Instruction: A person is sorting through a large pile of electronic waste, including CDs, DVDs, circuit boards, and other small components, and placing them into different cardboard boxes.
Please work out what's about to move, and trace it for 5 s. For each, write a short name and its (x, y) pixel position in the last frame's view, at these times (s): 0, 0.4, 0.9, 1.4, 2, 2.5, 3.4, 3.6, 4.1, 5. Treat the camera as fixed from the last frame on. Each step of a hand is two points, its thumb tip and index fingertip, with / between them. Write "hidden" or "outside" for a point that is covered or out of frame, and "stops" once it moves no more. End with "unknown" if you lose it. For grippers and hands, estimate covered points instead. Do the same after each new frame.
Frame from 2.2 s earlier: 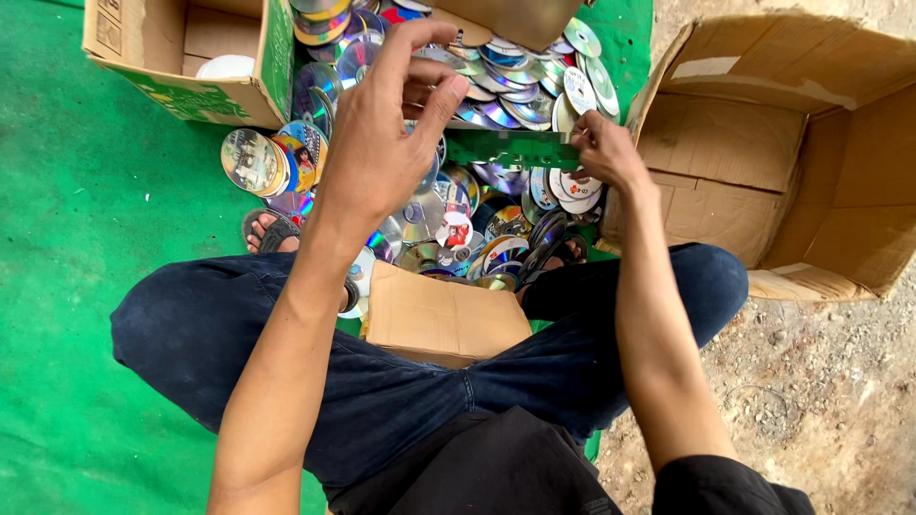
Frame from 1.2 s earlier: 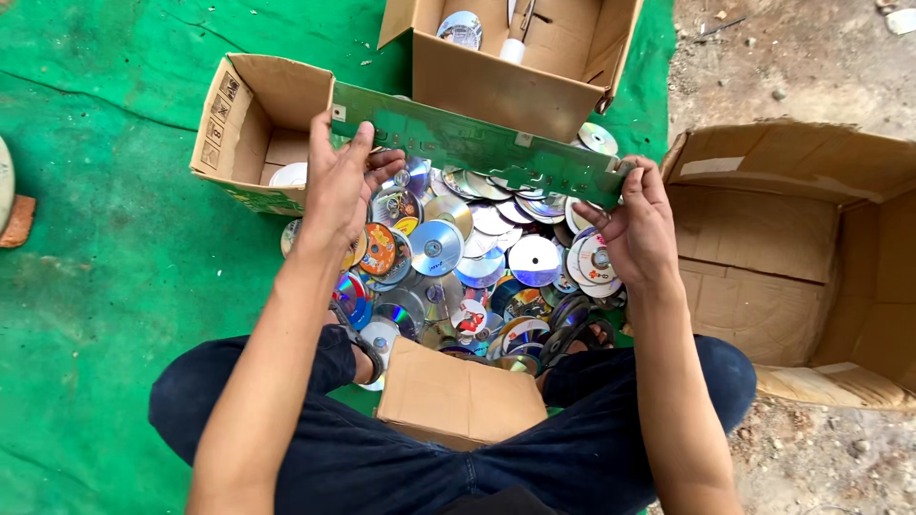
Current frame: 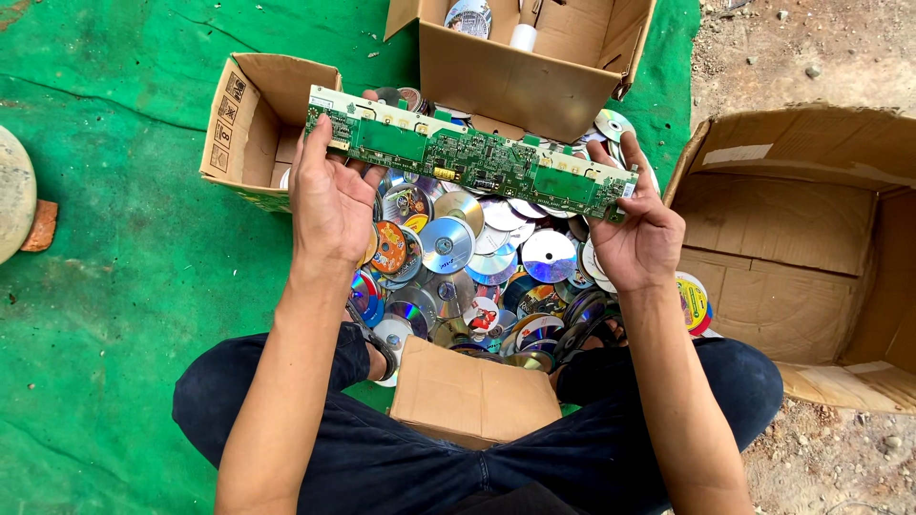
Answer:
long green circuit board: (472, 154) (481, 152) (502, 148) (493, 151) (429, 165) (447, 203) (469, 203) (466, 195) (492, 155) (481, 56)
left hand: (326, 121)/(336, 101) (331, 117)/(336, 107) (346, 116)/(354, 107) (376, 129)/(345, 99) (387, 125)/(322, 77) (443, 165)/(380, 104) (478, 209)/(453, 184) (482, 201)/(459, 173) (502, 206)/(478, 190) (479, 190)/(479, 180)
right hand: (619, 202)/(625, 136) (632, 200)/(636, 130) (653, 193)/(661, 125) (647, 205)/(651, 134) (565, 246)/(532, 193) (531, 276)/(513, 241) (497, 253)/(491, 224) (500, 262)/(498, 225) (513, 247)/(512, 214) (538, 93)/(532, 84)

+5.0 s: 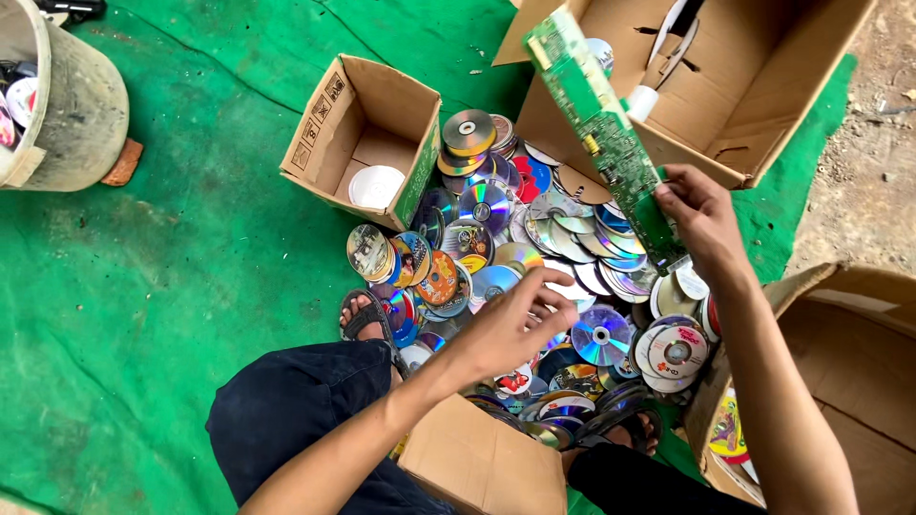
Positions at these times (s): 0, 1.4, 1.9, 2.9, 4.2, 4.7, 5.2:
long green circuit board: (607, 139) hidden hidden (696, 212) hidden hidden hidden
white disc with green and purple logo: hidden hidden (559, 282) (616, 332) (832, 474) (747, 434) (747, 434)
left hand: (572, 313)/(570, 287) (566, 300)/(562, 271) (544, 324)/(543, 278) (575, 317)/(576, 288) (610, 377)/(615, 349) (600, 346)/(597, 324) (627, 345)/(630, 322)

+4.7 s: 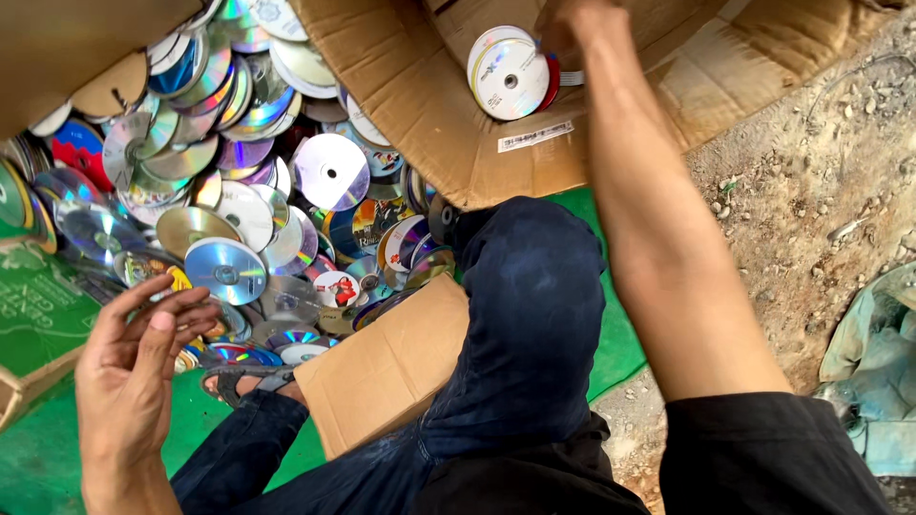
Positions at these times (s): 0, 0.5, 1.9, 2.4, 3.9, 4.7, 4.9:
white DVD-R disc with red markings: (331, 172) (331, 172) (155, 262) (129, 277) (510, 33) (499, 80) (499, 80)
left hand: (167, 312)/(166, 280) outside outside outside (187, 317)/(201, 295) outside outside

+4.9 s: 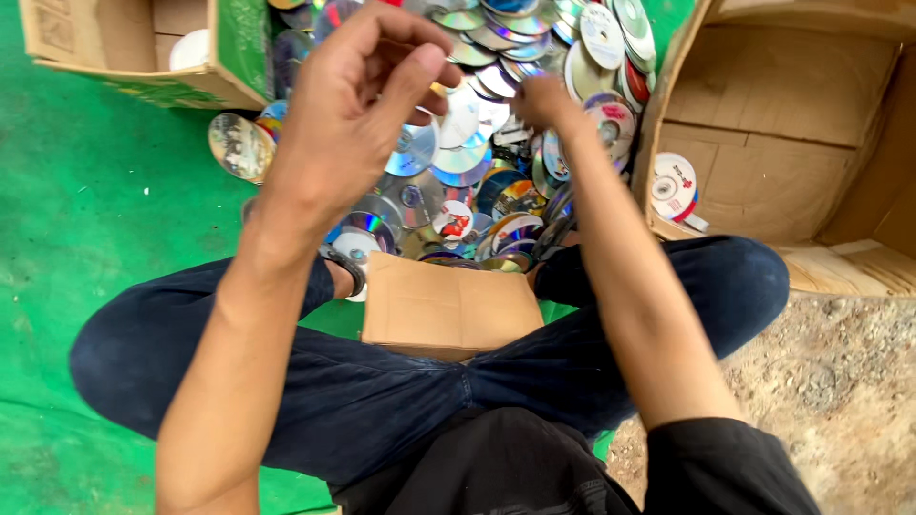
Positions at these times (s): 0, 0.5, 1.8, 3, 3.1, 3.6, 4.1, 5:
pale gray DVD with colorful logo: (461, 162) (442, 182) (549, 113) (677, 183) stops
silver Epson disc with barcode label: hidden hidden hidden (480, 136) (480, 136) (459, 142) (541, 92) (555, 79)
left hand: (438, 53)/(446, 50) (377, 68)/(399, 55) (474, 60)/(475, 5) (506, 37)/(503, 26) (482, 28)/(481, 10) (357, 53)/(386, 21) (437, 41)/(430, 29) (456, 101)/(467, 36)
right hand: (508, 98)/(514, 111) (497, 147)/(505, 151) (615, 88)/(616, 58) (638, 50)/(638, 58) (607, 52)/(608, 63) (469, 152)/(488, 156) (600, 86)/(617, 70) (641, 99)/(668, 44)

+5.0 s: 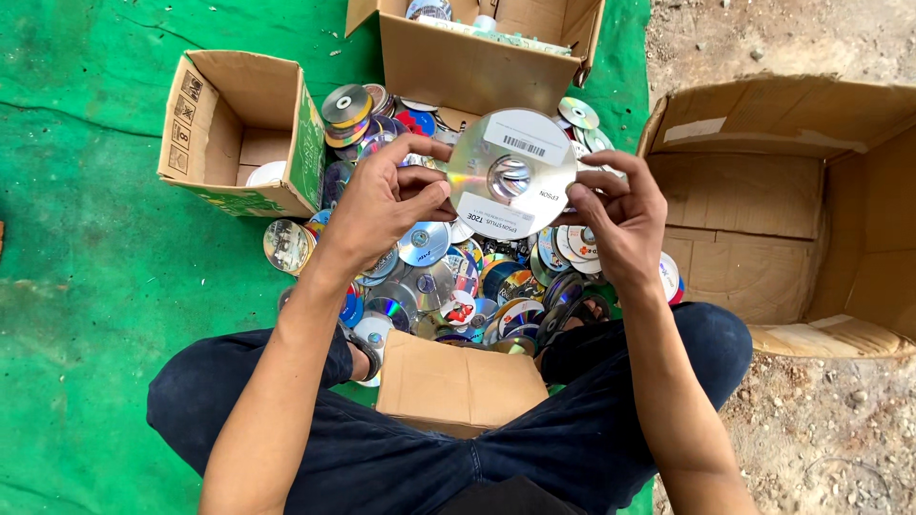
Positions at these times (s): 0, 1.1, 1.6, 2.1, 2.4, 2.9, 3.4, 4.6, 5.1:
silver Epson disc with barcode label: (511, 175) (680, 191) (660, 279) stops
Rise to Honour PS2 game disc: (520, 283) (520, 283) (520, 283) (520, 283) (520, 283) (498, 260) (511, 198) (511, 185) (666, 193)
left hand: (449, 191)/(456, 153) (465, 209)/(462, 192) (483, 214)/(479, 209) (487, 198)/(486, 190) (451, 193)/(455, 186) (424, 182)/(428, 172) (463, 197)/(462, 176) (462, 183)/(456, 166) (481, 189)/(476, 192)
right hand: (575, 189)/(587, 156) (722, 177)/(724, 174) (690, 273)/(683, 276) (562, 175)/(564, 174) (516, 274)/(516, 267) (508, 232)/(510, 238) (562, 176)/(552, 174) (569, 187)/(570, 177) (727, 192)/(737, 204)

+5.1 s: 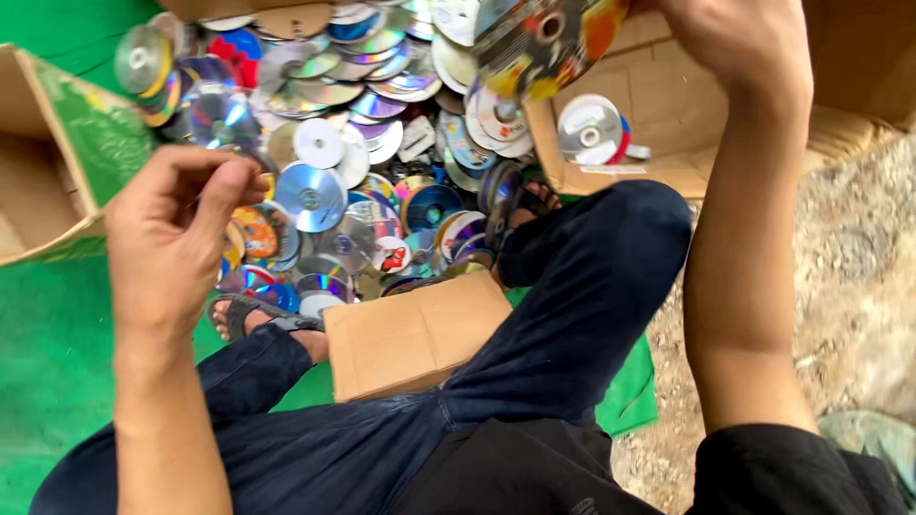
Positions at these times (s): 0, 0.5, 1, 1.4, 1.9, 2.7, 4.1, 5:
Rise to Honour PS2 game disc: (551, 29) (586, 123) stops
small black and green electronic component: hidden hidden hidden (424, 146) (309, 115) (278, 128) (269, 131) (195, 143)
left hand: (243, 165)/(246, 167) (329, 154)/(327, 152) (290, 135)/(293, 128) (163, 169)/(174, 160) (153, 161)/(168, 145) (244, 145)/(262, 127) (220, 143)/(230, 108) (113, 171)/(179, 153)

